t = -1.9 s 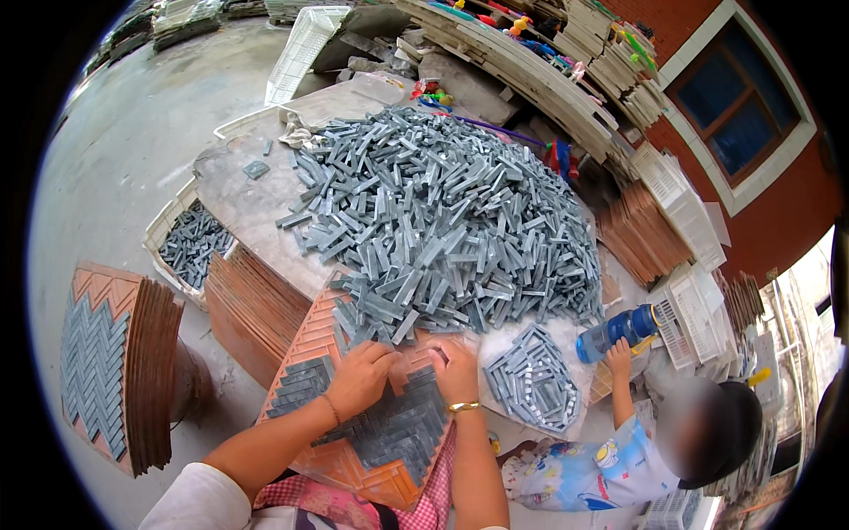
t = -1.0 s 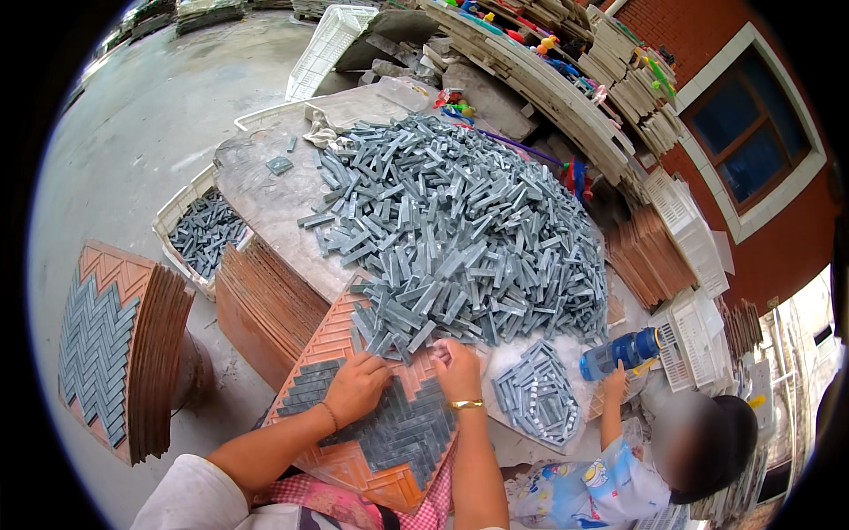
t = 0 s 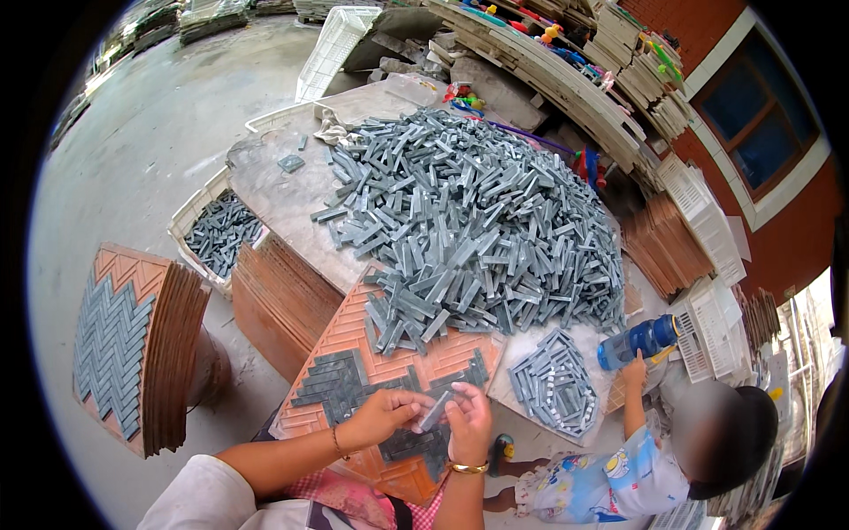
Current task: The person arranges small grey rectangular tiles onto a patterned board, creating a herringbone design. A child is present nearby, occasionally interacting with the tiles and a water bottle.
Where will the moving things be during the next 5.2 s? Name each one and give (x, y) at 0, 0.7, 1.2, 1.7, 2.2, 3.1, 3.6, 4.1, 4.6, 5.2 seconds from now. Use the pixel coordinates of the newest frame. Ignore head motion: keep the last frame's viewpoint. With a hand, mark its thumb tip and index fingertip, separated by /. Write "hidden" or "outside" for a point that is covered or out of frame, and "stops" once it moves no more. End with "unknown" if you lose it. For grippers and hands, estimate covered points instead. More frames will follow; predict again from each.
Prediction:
grey rectangular tile: (435, 411) (436, 418) (271, 263) hidden hidden hidden hidden hidden hidden hidden
grey rectangular tile: hidden hidden hidden (421, 318) (427, 381) (437, 366) hidden hidden hidden hidden
grey rectangular tile: hidden hidden hidden hidden hidden hidden hidden (444, 311) (452, 341) (436, 354)
left hand: (421, 406)/(436, 403) (422, 423)/(434, 414) (262, 266)/(276, 268) (433, 347)/(427, 330) (430, 380)/(431, 377) (427, 374)/(428, 361) (435, 375)/(440, 365) (431, 334)/(439, 330) (435, 333)/(437, 328) (432, 359)/(433, 349)
right hand: (448, 401)/(455, 388) (448, 409)/(449, 401) (455, 413)/(455, 412) (441, 413)/(441, 412) (454, 413)/(458, 404) (485, 415)/(492, 405) (475, 412)/(479, 403) (475, 412)/(477, 406) (464, 408)/(466, 402) (469, 414)/(469, 407)

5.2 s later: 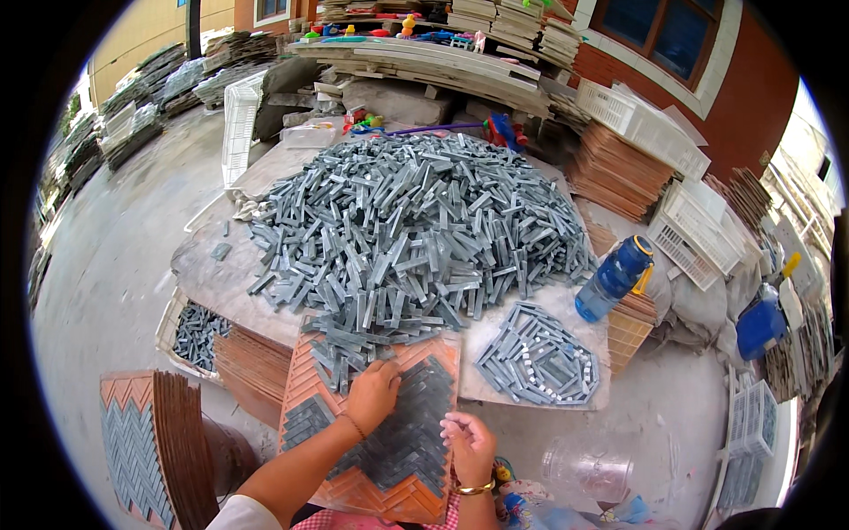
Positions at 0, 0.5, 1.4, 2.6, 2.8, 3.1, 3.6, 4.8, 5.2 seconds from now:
grey rectangular tile: hidden hidden hidden (361, 341) (364, 342) (390, 389) (391, 403) hidden hidden
bunch of loose grey tiles: hidden hidden hidden hidden hidden hidden (344, 355) (344, 355) (348, 330)
left hand: (398, 381)/(396, 371) (399, 383)/(400, 375) (408, 371)/(405, 357) (356, 355)/(359, 339) (355, 353)/(358, 340) (381, 391)/(386, 385) (383, 405)/(390, 400) (384, 415)/(383, 392) (377, 369)/(385, 341)
right hand: (448, 423)/(447, 415) (446, 423)/(446, 416) (441, 423)/(442, 416) (446, 426)/(448, 418) (447, 428)/(450, 417) (452, 431)/(451, 423) (446, 430)/(446, 423) (400, 375)/(401, 363) (405, 364)/(399, 351)

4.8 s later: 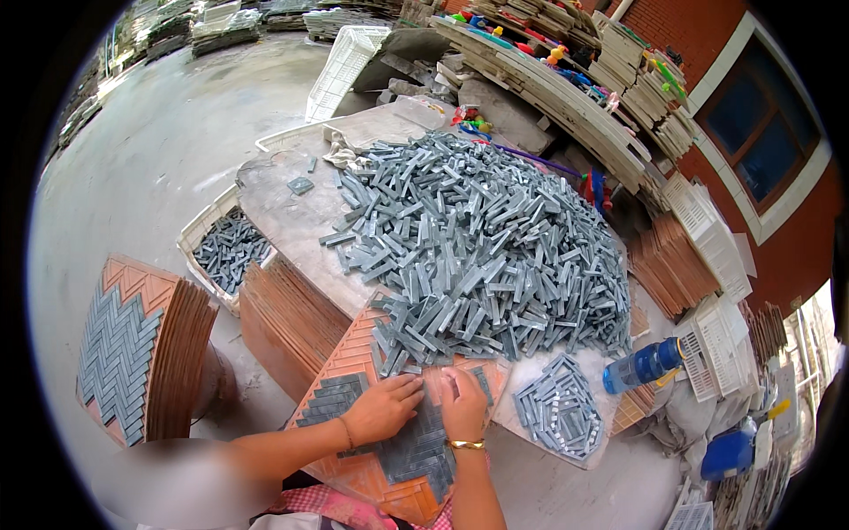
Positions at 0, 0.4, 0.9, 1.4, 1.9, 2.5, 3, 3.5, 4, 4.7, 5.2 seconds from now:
grey rectangular tile: hidden hidden hidden hidden hidden (435, 382) (431, 387) (438, 393) (426, 417) hidden hidden
bunch of loose grey tiles: (405, 350) (412, 321) (411, 302) (411, 322) stops
left hand: (411, 412)/(421, 391) (420, 366)/(441, 345) (420, 334)/(441, 306) (343, 386)/(345, 366) (343, 409)/(349, 397) (410, 464)/(426, 447) (413, 434)/(422, 399) (426, 403)/(423, 384) (422, 432)/(440, 417) (248, 275)/(260, 275) (277, 342)/(284, 338)
right hand: (443, 381)/(449, 370) (447, 371)/(449, 358) (438, 393)/(450, 387) (436, 392)/(436, 369) (436, 390)/(442, 379) (437, 385)/(434, 370) (436, 384)/(431, 367) (443, 377)/(444, 375) (445, 398)/(446, 398) (451, 375)/(456, 368) (443, 390)/(453, 384)

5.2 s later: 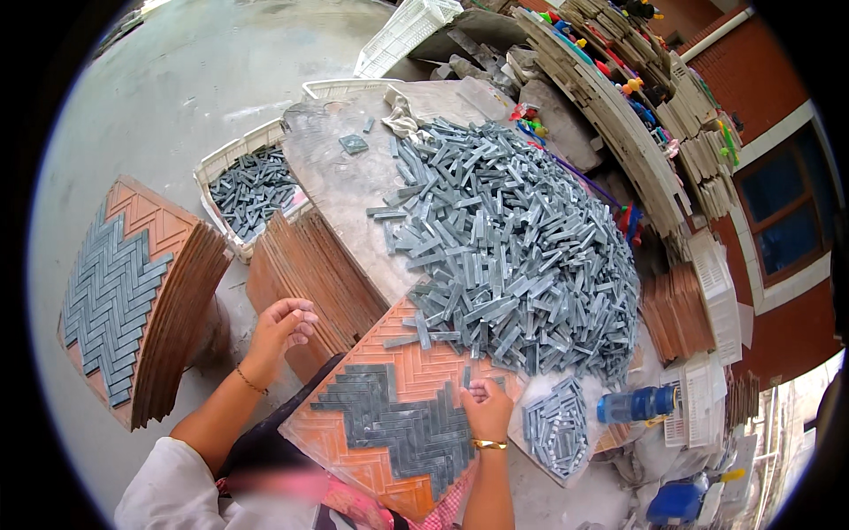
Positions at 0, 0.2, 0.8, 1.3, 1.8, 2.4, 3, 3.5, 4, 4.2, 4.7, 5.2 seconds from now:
blue water bottle: (631, 405) (631, 405) (631, 405) (631, 405) (627, 402) (643, 386) (486, 453) (501, 491) outside (515, 509) (514, 520) outside
blue bottle lid with straw and yellow strap: (665, 400) (665, 400) (665, 400) (665, 400) (658, 396) (688, 381) (580, 442) (607, 507) outside (605, 523) outside outside
left hand: (301, 310)/(308, 307) (312, 323)/(318, 319) (311, 327)/(318, 325) (259, 295)/(265, 292) (269, 292)/(278, 288) (378, 340)/(385, 329) (404, 386)/(447, 398) (421, 411)/(452, 406) (457, 457)/(473, 478) (435, 419)/(466, 448) (448, 441)/(460, 456) (458, 456)/(470, 467)
right hand: (460, 388)/(469, 384) (454, 393)/(466, 386) (452, 383)/(453, 365) (568, 367)/(558, 379) (617, 390)/(631, 413) (637, 384)/(650, 375) (543, 446)/(555, 425) (530, 473)/(587, 428) outside/(564, 500) outside/(600, 471) outside/(583, 510) outside/(577, 529)

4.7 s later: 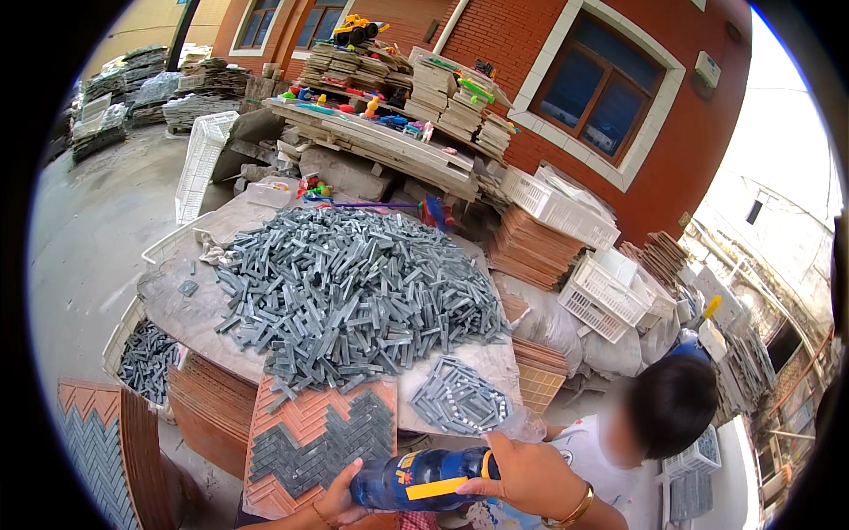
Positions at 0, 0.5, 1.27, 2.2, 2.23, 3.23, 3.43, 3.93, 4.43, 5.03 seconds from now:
blue water bottle: (411, 481) (432, 490) (431, 494) (437, 467) (434, 468) (491, 471) (487, 470) (487, 469) (484, 467) (479, 463)
blue bottle lid with straw and yellow strap: (483, 469) (502, 486) (616, 527) outside outside outside outside outside stops
left hand: (356, 456)/(390, 467) (373, 464)/(406, 472) (372, 462)/(403, 475) (375, 433)/(401, 449) (375, 433)/(400, 448) (436, 439)/(451, 454) (434, 438)/(448, 453) (437, 431)/(451, 444) (439, 431)/(447, 444) (436, 430)/(441, 439)
right hand: (464, 494)/(496, 446) (483, 510)/(502, 463) outside/(630, 505) outside outside outside outside outside stops

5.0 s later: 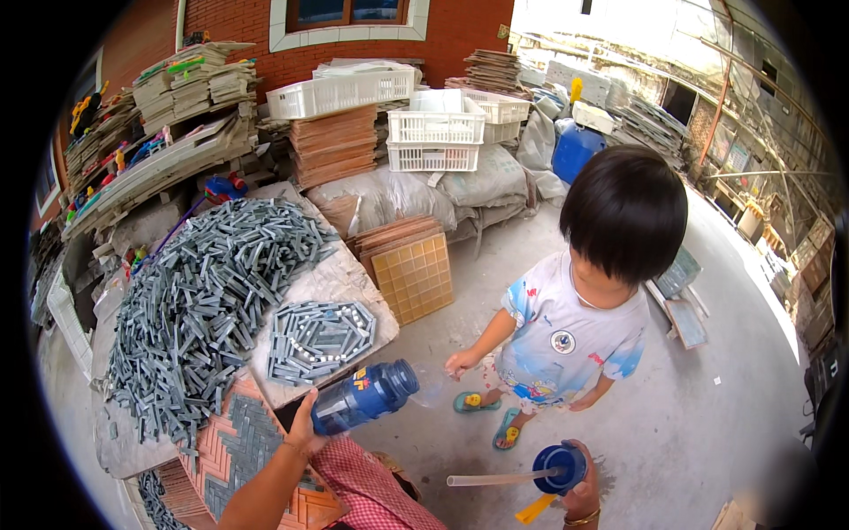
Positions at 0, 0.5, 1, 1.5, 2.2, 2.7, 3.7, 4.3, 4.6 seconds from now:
blue water bottle: (363, 397) (365, 398) (372, 393) (389, 401) (403, 458) (418, 466) (438, 473) (361, 286) (332, 258)
blue bottle lid with straw and yellow strap: (558, 469) (559, 469) (562, 465) (573, 406) (478, 447) (495, 455) (512, 465) (386, 242) (339, 222)
left hand: (313, 388)/(333, 391) (315, 387)/(334, 389) (323, 384)/(344, 388) (337, 395)/(367, 400) (361, 432)/(389, 438) (379, 442)/(409, 446) (394, 445)/(429, 456) (454, 508)/(456, 490) (438, 521)/(438, 514)
right hand: (577, 478)/(568, 440) (577, 477)/(569, 439) (579, 476)/(574, 435) (573, 427)/(587, 380) (478, 478)/(466, 421) (486, 486)/(488, 417) (507, 504)/(486, 446) (370, 268)/(384, 224) (326, 233)/(347, 203)

